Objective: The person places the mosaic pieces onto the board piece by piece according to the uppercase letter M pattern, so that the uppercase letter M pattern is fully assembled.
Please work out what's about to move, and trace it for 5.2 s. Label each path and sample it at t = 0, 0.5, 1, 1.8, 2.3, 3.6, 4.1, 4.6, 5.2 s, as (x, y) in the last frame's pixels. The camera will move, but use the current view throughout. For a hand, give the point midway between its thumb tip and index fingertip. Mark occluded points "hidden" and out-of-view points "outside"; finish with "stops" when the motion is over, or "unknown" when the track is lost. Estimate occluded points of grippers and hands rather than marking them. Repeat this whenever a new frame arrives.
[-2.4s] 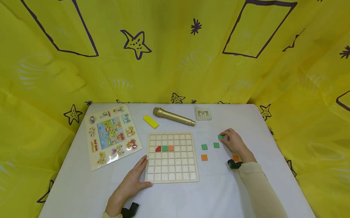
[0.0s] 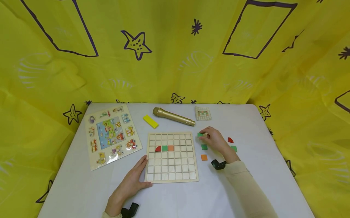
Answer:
green square tile: (200, 135) (193, 137) (184, 141) (178, 146) stops
right hand: (202, 136) (194, 138) (186, 142) (180, 148) stops

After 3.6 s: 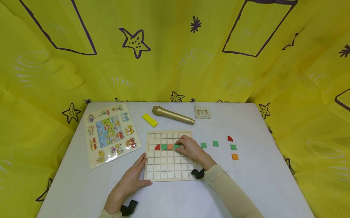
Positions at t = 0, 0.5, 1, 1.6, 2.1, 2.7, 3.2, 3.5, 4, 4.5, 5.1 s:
right hand: (177, 148) (177, 148) (177, 148) (177, 148) (178, 147) (186, 142) (205, 136) (215, 135) (230, 136) (235, 138) (232, 140)

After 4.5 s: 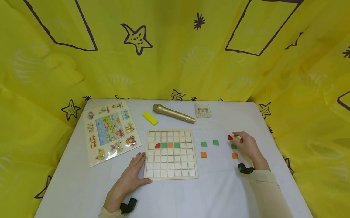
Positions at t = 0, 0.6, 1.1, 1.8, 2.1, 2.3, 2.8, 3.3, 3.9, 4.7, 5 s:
red quarter-circle tile: (230, 137) (230, 138) (230, 137) (230, 136) (229, 135) (228, 134) (216, 131) (199, 135) (186, 141) (183, 144) (183, 144)
right hand: (235, 138) (232, 139) (232, 139) (232, 138) (231, 136) (229, 135) (217, 132) (200, 137) (187, 143) (183, 146) (183, 146)

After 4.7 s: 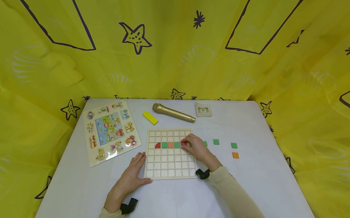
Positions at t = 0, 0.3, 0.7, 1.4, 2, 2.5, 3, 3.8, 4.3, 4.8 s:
right hand: (183, 145) (183, 146) (183, 146) (193, 141) (207, 139) (208, 142) stops

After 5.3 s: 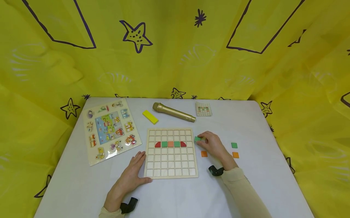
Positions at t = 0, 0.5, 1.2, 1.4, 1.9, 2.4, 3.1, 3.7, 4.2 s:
green square tile: (197, 139) (187, 139) (173, 143) (169, 144) (160, 149) (158, 150) stops
right hand: (200, 141) (189, 141) (174, 144) (171, 147) (162, 151) (159, 153) stops

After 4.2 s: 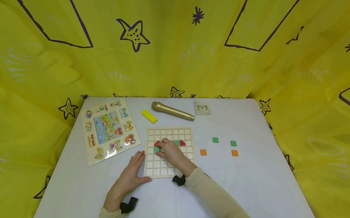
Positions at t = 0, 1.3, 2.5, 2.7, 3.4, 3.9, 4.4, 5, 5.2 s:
green square tile: (215, 140) (215, 140) (215, 140) (215, 140) (215, 140) (215, 139) (214, 139) (211, 137) (208, 135)
right hand: (159, 152) (175, 140) (211, 132) (215, 133) (220, 140) (219, 141) (218, 140) (214, 137) (211, 137)

